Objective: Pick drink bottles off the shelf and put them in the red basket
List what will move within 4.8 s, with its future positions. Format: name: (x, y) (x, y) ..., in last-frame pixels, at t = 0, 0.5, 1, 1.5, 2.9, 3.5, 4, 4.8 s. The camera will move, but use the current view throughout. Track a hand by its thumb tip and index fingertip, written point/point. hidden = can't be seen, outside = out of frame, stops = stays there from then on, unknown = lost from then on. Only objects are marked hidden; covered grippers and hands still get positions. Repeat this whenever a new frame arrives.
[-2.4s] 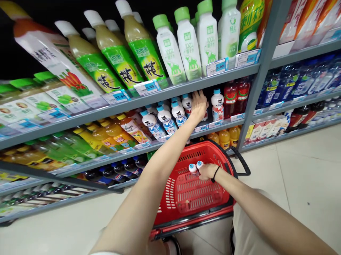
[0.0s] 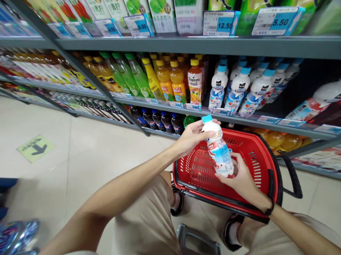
white bottle with blue cap and red strawberry label: (217, 147) (213, 145) (212, 142) (213, 145) (210, 144) (214, 145) (212, 146) (216, 147)
left hand: (216, 134)/(217, 121) (213, 132)/(214, 121) (205, 120)/(212, 116) (204, 119)/(210, 118) (202, 119)/(206, 118) (210, 128)/(212, 121) (217, 140)/(219, 124) (212, 131)/(215, 122)
right hand: (215, 173)/(225, 158) (217, 174)/(222, 159) (227, 165)/(218, 160) (234, 154)/(220, 166) (232, 157)/(222, 165) (234, 151)/(222, 161) (222, 166)/(220, 159) (233, 157)/(219, 175)

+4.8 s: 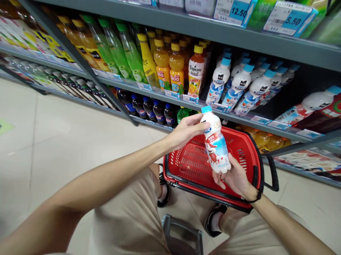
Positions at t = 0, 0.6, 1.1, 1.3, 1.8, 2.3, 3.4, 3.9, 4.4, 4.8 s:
white bottle with blue cap and red strawberry label: (215, 141) (217, 135) (216, 135) (213, 137) (214, 138) (205, 145) (211, 149) stops
white bottle with blue cap and red strawberry label: (273, 86) (273, 86) (273, 86) (273, 86) (273, 86) (273, 86) (273, 86) (273, 88) (261, 95) (292, 98)
left hand: (211, 125)/(215, 116) (205, 113)/(210, 112) (203, 113)/(211, 112) (203, 112)/(210, 112) (204, 115)/(208, 115) (208, 138)/(203, 135) (214, 149)/(212, 144) (283, 101)/(284, 92) (274, 98)/(286, 76) (297, 108)/(315, 90)
right hand: (228, 153)/(212, 169) (219, 161)/(226, 148) (221, 161)/(228, 154) (223, 161)/(219, 158) (229, 151)/(218, 167) (221, 165)/(222, 165) unknown

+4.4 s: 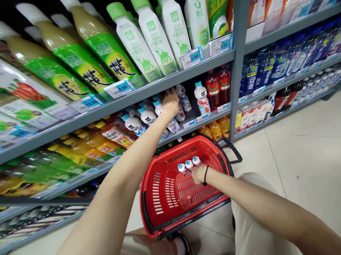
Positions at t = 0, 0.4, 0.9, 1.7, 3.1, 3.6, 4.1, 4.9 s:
white bottle with blue cap and red strawberry label: (177, 108) (181, 103) (156, 168) (149, 173) (154, 187) (156, 187) (155, 186) (152, 184)
left hand: (183, 104)/(176, 89) (187, 108)/(183, 94) (146, 161)/(138, 143) (122, 182)/(123, 168) (138, 185)/(142, 174) (140, 183)/(144, 173) (141, 183)/(144, 173) (137, 179)/(140, 170)
right hand: (194, 184)/(193, 179) (190, 173)/(189, 174) (170, 166)/(163, 198) (164, 182)/(175, 165) (171, 204)/(166, 176) (171, 205)/(167, 175) (170, 206)/(165, 176) (166, 201)/(167, 177)

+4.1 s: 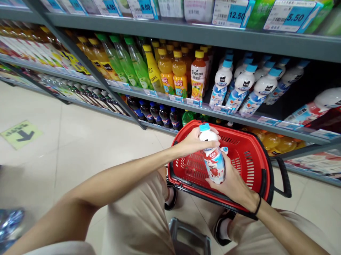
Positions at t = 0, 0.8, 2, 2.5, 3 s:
white bottle with blue cap and red strawberry label: (213, 154) (211, 149) (211, 150) (211, 152) (220, 148)
left hand: (223, 146)/(217, 136) (220, 140)/(214, 130) (217, 140)/(215, 131) (213, 132)/(211, 126) (212, 129)/(209, 137)
right hand: (209, 178)/(218, 150) (208, 171)/(220, 153) (209, 176)/(218, 158) (220, 172)/(217, 168) (234, 151)/(223, 162)

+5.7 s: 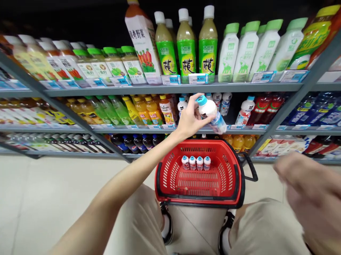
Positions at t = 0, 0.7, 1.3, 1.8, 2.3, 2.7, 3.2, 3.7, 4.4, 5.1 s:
white bottle with blue cap and blue label: (211, 115) (187, 152) (189, 154) (188, 154) (188, 149) (188, 152) (187, 152) (188, 152) (188, 155) (186, 156)
left hand: (215, 119)/(204, 97) (180, 144)/(181, 132) (182, 154)/(184, 137) (180, 151)/(181, 138) (182, 145)/(179, 136) (183, 147)/(181, 140) (183, 148)/(181, 140) (183, 148)/(181, 140) (182, 148)/(181, 142) (181, 150)/(180, 143)
right hand: (282, 171)/(286, 190) (191, 159)/(190, 159) (188, 169)/(193, 158) (195, 158)/(190, 166) (195, 154)/(192, 156) (196, 156)/(193, 161) (195, 156)/(193, 161) (195, 156)/(191, 164) (196, 156)/(192, 172) (194, 159)/(187, 170)

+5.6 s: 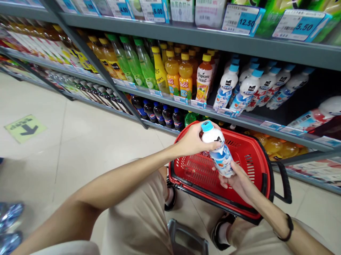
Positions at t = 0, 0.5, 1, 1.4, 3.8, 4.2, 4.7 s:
white bottle with blue cap and blue label: (218, 149) (218, 151) (221, 155) (219, 149) hidden hidden hidden
white bottle with blue cap and red strawberry label: (263, 89) (263, 89) (263, 89) (263, 89) (263, 89) (263, 91) (271, 98)
left hand: (222, 146)/(219, 134) (221, 141)/(218, 134) (223, 139)/(218, 131) (220, 135)/(218, 127) (253, 158)/(249, 154) (275, 95)/(280, 85) (275, 106)/(284, 86)
right hand: (228, 163)/(218, 162) (224, 170)/(216, 176) (235, 165)/(219, 185) (217, 174)/(224, 160) (240, 173)/(242, 170) (235, 173)/(237, 169) (238, 171)/(240, 167)

